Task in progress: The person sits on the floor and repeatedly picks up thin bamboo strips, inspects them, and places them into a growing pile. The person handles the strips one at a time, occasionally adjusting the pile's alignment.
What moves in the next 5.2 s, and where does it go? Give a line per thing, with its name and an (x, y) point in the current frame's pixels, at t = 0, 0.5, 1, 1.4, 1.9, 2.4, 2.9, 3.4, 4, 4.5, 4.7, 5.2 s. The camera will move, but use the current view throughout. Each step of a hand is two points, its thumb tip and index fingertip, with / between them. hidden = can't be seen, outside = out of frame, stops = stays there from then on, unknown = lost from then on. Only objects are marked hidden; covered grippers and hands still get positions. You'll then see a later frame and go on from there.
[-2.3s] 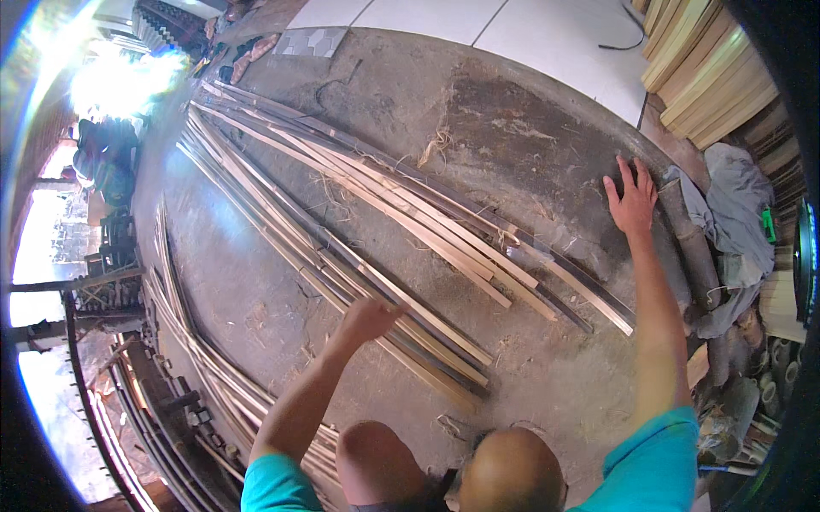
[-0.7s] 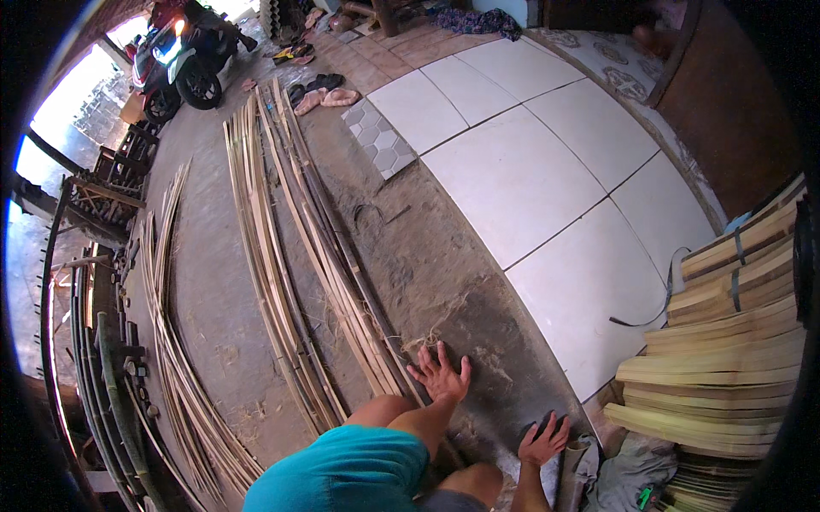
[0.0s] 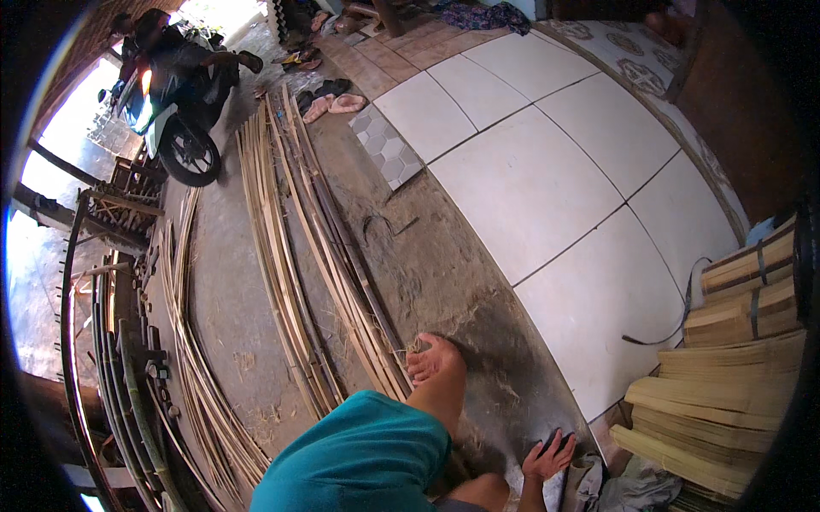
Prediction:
left hand: (432, 325)/(415, 338) (428, 324)/(412, 336) (426, 341)/(413, 356) (425, 352)/(413, 366) (427, 357)/(416, 369) (425, 356)/(411, 373) (432, 346)/(419, 361) (434, 327)/(425, 338) (410, 362)/(413, 361) (331, 484)/(335, 469) outside outside
right hand: (545, 443)/(563, 432) (541, 438)/(561, 424) (576, 279)/(589, 259) (567, 241)/(581, 224) (570, 242)/(582, 225) (569, 245)/(582, 226) (567, 265)/(580, 246) (561, 355)/(578, 338) (564, 352)/(583, 335) (413, 457)/(417, 429) outside (398, 488)/(407, 478)

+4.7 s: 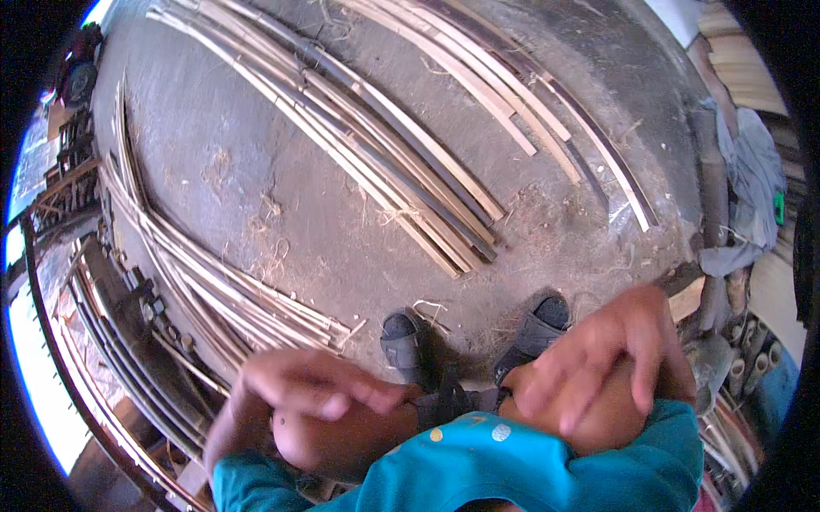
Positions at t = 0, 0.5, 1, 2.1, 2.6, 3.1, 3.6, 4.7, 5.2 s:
dark split-ended bamboo strip: hidden (358, 100) (349, 77) (300, 208) (286, 211) (288, 209) (285, 210) (275, 208) (271, 197)
dark-edged bamboo strip: hidden hidden hidden (363, 108) (366, 98) (362, 93) (354, 95) (390, 79) (390, 79)
brown bamboo strip: hidden hidden hidden hidden hidden (385, 118) (385, 118) (350, 120) (341, 117)
left hand: (337, 413)/(378, 415) (281, 442)/(348, 433) (294, 358)/(323, 303) (376, 262)/(385, 256) (352, 259)/(360, 254) (355, 256)/(364, 253) (350, 256)/(358, 253) (344, 253)/(338, 247) (343, 251)/(338, 242)
right hand: (629, 401)/(549, 403) (503, 210)/(508, 187) (474, 176)/(480, 148) (424, 280)/(416, 261) (478, 187)/(485, 164) (497, 188)/(489, 187) (498, 178)/(488, 200) (492, 220)/(485, 229) (478, 214)/(478, 212)

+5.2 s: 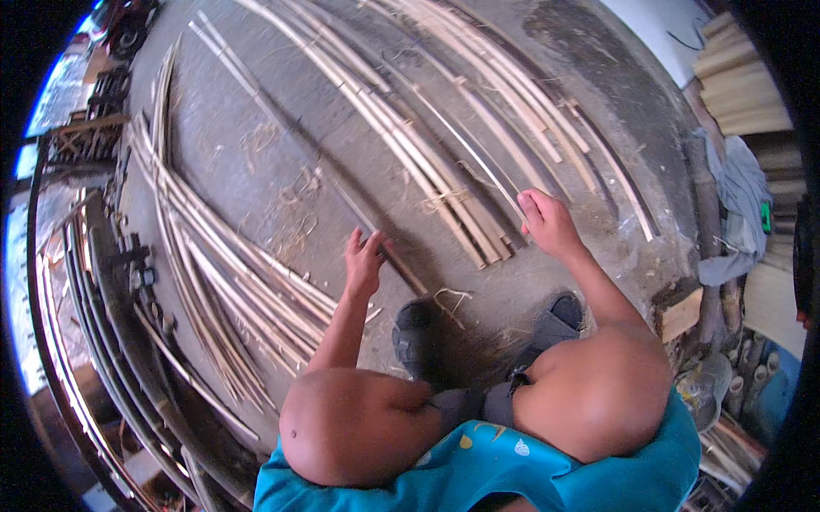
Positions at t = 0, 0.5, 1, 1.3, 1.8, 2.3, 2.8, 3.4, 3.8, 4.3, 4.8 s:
dark split-ended bamboo strip: (320, 164) (314, 163) (287, 161) stops
brown bamboo strip: (420, 96) (349, 136) (329, 147) stops
long dark-edged bamboo strip: hidden hidden (408, 125) (406, 124) (440, 112) stops
glossy bamboo strip: hidden hidden hidden hidden (370, 119) (361, 135) (351, 145) (345, 148) (345, 144) (346, 151) (358, 158)
thin dark bamboo strip: hidden hidden hidden hidden hidden (392, 119) (366, 140) (364, 129) (362, 126) (369, 126) (354, 128)
left hand: (376, 232)/(370, 226) (375, 231)/(360, 225) (348, 239)/(333, 234) (384, 218)/(370, 207) (429, 185)/(415, 187) (403, 194)/(406, 187) (392, 196)/(398, 183) (381, 201)/(387, 189) (383, 202)/(388, 190) (383, 194)/(398, 200) (399, 195)/(411, 201)
right hand: (519, 199)/(516, 203) (445, 234)/(448, 240) (476, 220)/(484, 201) (493, 210)/(500, 206) (526, 204)/(532, 197) (487, 239)/(492, 227) (486, 264)/(475, 261) (483, 237)/(464, 244) (484, 238)/(463, 243) (467, 227)/(462, 229) (463, 243)/(459, 239)

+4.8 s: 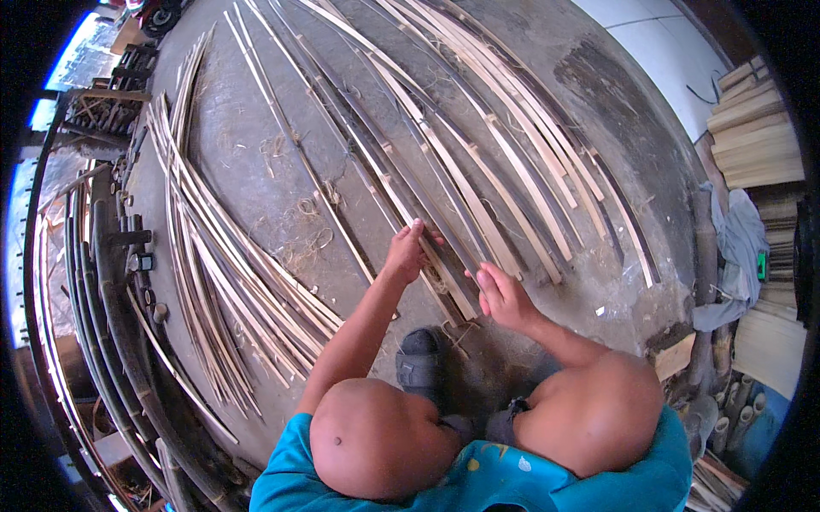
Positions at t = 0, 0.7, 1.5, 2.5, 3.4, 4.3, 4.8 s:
thin dark bamboo strip: (388, 150) (388, 133) stops
wide pale bamboo strip: (429, 133) (429, 133) (434, 141) (415, 92) (428, 110) (440, 118) (439, 120)
left hand: (419, 221)/(429, 229) (450, 259)/(445, 229) (466, 262)/(470, 232) unknown
right hand: (480, 276)/(475, 272) (494, 280)/(494, 269) (502, 263)/(509, 245) (522, 267)/(534, 229) (517, 258)/(512, 261) (519, 255)/(518, 238) (513, 234)/(512, 225)

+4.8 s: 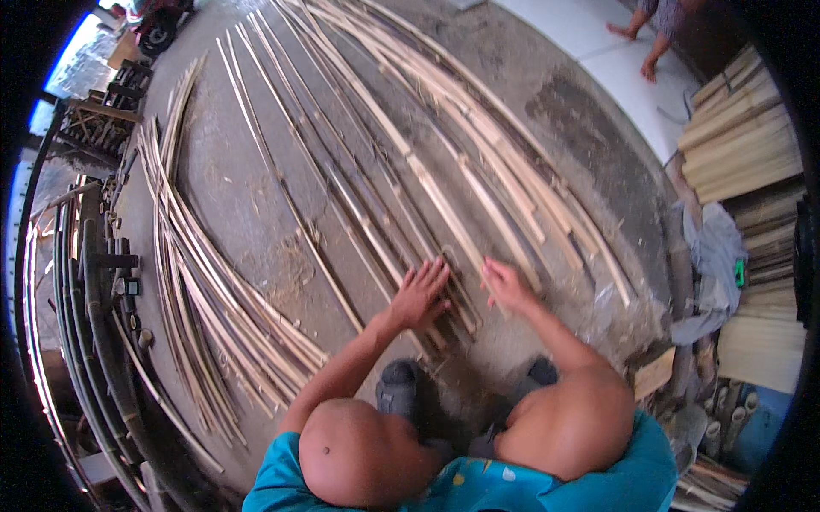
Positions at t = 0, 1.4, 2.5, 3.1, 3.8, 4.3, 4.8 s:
long dark-edged bamboo strip: (463, 160) (463, 160) (463, 159) (430, 172) (433, 190) stops
wide pale bamboo strip: (413, 160) (413, 170) (320, 199) (339, 207) stops
left hand: (447, 305)/(446, 268) (346, 277)/(337, 265) (348, 277)/(357, 279) (371, 277)/(381, 283) stops
right hand: (484, 268)/(483, 259) (473, 278)/(484, 276) (530, 275)/(547, 255) (489, 300)/(503, 280) (536, 251)/(551, 237) (574, 241)/(591, 226) (561, 277)/(583, 253)

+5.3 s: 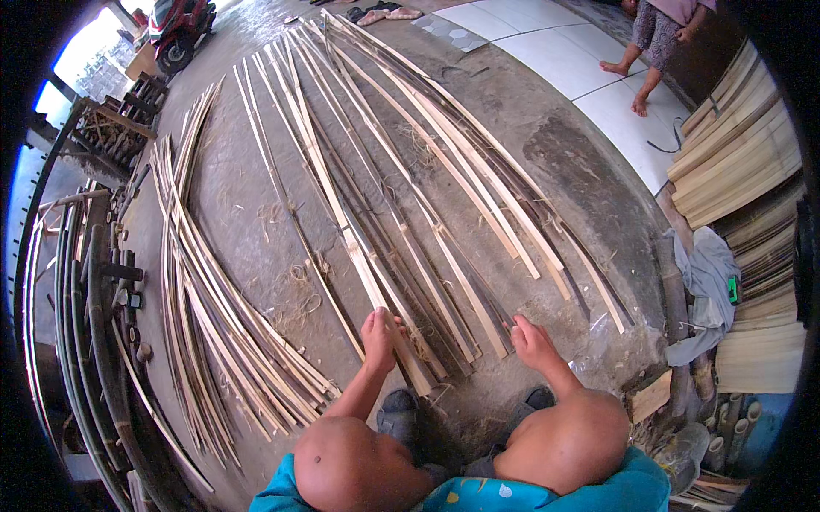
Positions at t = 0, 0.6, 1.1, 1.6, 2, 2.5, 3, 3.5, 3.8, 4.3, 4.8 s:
dark split-ended bamboo strip: (295, 224) (295, 224) (295, 224) (295, 224) (307, 267) (345, 257) (349, 257) (344, 258) (340, 257) (336, 270) (336, 270)
dark-edged bamboo strip: (429, 211) (453, 214) (458, 209) (461, 215) stops
wide pale bamboo strip: (348, 234) (348, 239) (351, 240) (376, 230) (374, 229) (370, 220) (374, 221) (377, 220) (363, 201) (341, 272) (296, 284)
left hand: (379, 309)/(389, 313) (372, 312)/(380, 317) (377, 310)/(386, 314) (378, 300)/(381, 305) (351, 317)/(333, 315) (397, 304)/(382, 298) (399, 309)/(384, 300) (391, 307)/(380, 301) (379, 311)/(365, 300) (343, 311)/(364, 312) (307, 320)/(321, 322)
right hand: (514, 331)/(514, 318) (510, 307)/(498, 310) (528, 298)/(517, 302) (439, 352)/(446, 344) (449, 347)/(451, 340) (455, 337)/(446, 335) (446, 350)/(440, 332) (456, 333)/(446, 332) (445, 344)/(447, 330) (412, 390)/(414, 383) (454, 394)/(461, 390)

